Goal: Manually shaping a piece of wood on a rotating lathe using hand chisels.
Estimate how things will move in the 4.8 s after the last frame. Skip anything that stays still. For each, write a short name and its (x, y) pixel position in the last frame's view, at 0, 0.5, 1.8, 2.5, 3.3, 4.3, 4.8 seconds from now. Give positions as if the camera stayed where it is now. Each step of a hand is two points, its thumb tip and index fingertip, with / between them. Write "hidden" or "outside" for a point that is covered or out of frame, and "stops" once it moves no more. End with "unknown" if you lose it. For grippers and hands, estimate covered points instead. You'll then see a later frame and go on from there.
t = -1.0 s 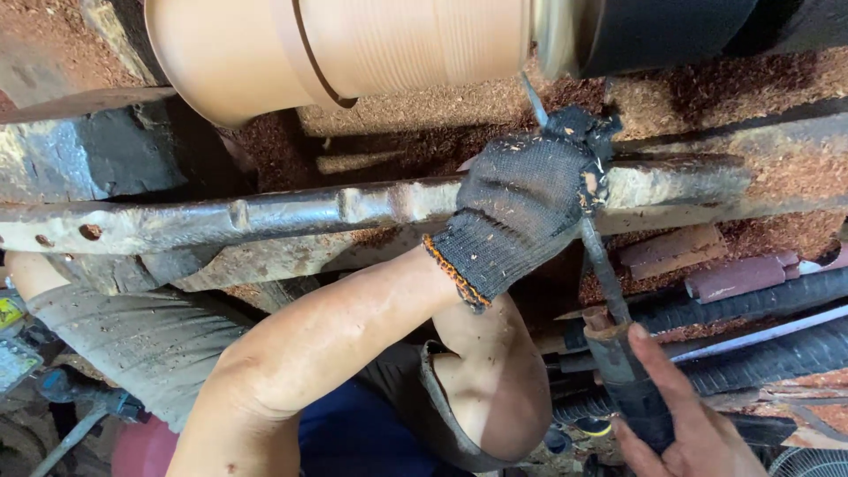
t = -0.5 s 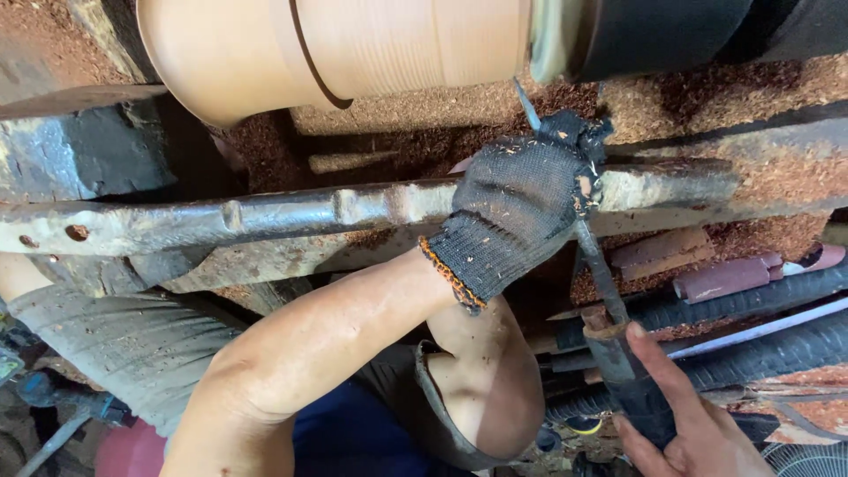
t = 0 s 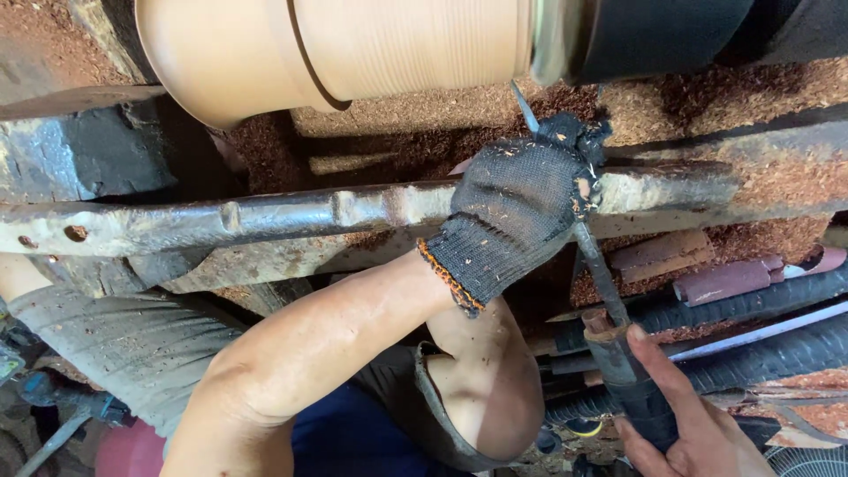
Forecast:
chisel with black-wrapped handle: (617, 327) (617, 325) (633, 325) (638, 324) (639, 323) (636, 321) (622, 321)
left hand: (582, 183)/(575, 170) (580, 185)/(576, 169) (593, 181)/(595, 158) (587, 193)/(591, 158) (586, 187)/(584, 169) (587, 187)/(584, 171) (577, 168)/(564, 157)
right hand: (625, 422)/(641, 333) (625, 420)/(644, 332) (647, 427)/(656, 334) (659, 426)/(670, 333) (661, 421)/(671, 330) (656, 419)/(673, 335) (621, 414)/(641, 330)

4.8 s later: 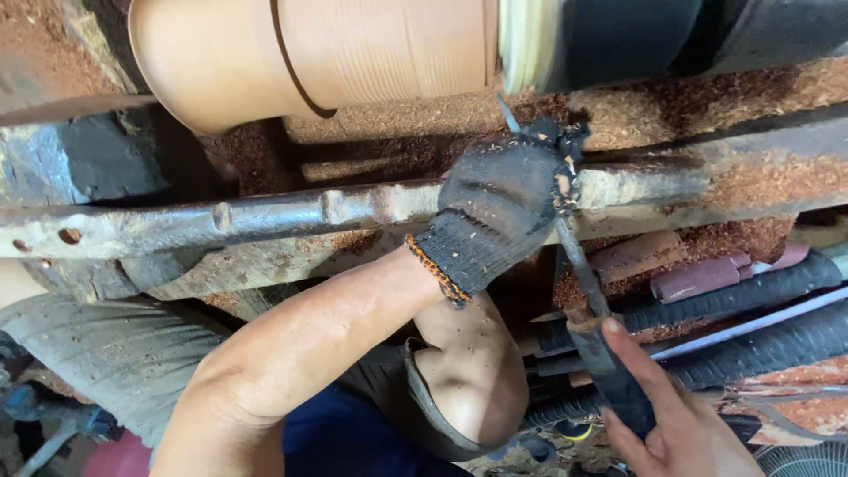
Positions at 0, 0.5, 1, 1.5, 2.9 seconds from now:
chisel with black-wrapped handle: (599, 318) (603, 317) (607, 314) (604, 313) (710, 283)
left hand: (547, 171)/(535, 161) (559, 186)/(558, 172) (559, 184)/(559, 161) (561, 176)/(565, 157) outside
right hand: (607, 413)/(620, 328) (607, 417)/(620, 320) (612, 411)/(623, 313) (604, 407)/(616, 311) (609, 289)/(697, 293)

